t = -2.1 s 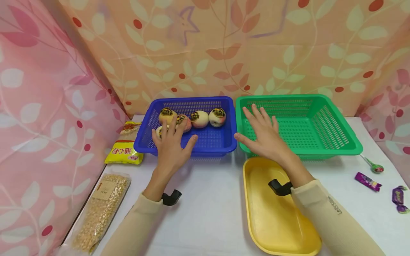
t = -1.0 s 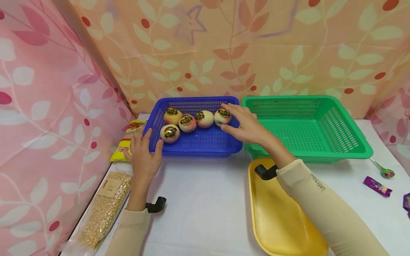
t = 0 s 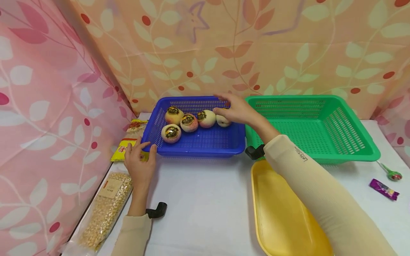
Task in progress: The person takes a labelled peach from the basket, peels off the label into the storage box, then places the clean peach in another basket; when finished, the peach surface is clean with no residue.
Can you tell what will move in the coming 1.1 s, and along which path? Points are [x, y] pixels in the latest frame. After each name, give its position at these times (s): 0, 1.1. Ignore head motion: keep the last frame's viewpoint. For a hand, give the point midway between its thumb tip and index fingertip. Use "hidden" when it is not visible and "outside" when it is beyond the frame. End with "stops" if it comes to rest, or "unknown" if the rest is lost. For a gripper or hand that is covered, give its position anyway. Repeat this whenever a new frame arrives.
right hand: [212, 102] [203, 108]

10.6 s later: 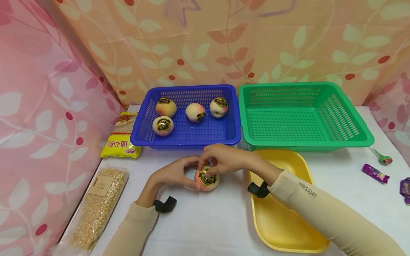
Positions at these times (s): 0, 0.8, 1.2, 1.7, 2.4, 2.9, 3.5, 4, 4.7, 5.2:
pale yellow-pink peach: [207, 178] [208, 178] [206, 179] [206, 178] [207, 178] [207, 178] [206, 178] [207, 178] [212, 180] [217, 182]
black and gold sticker label: [207, 177] [209, 178] [210, 176] [238, 166] [266, 180] [264, 184] [266, 181] stops
left hand: [202, 178] [203, 179] [203, 178] [204, 178] [203, 178] [204, 178] [204, 178] [205, 177] [210, 181] [215, 182]
right hand: [202, 174] [207, 177] [211, 176] [244, 166] [269, 180] [269, 180] [271, 178] [279, 163] [350, 121] [353, 124]

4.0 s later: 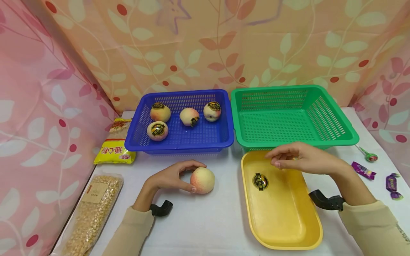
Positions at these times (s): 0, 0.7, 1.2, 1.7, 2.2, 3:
pale yellow-pink peach: [202, 181] [207, 182] [212, 183] [216, 162] [232, 130] [267, 99]
left hand: [200, 180] [205, 184] [210, 184] [215, 163] [230, 130] [269, 98]
right hand: [271, 163] [336, 121] [339, 124] stops

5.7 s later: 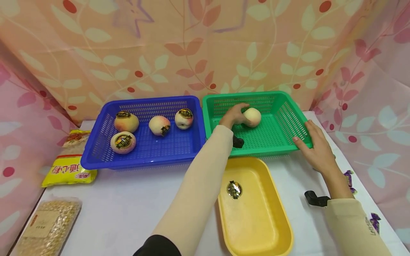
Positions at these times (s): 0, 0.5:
left hand: [251, 114] [249, 105]

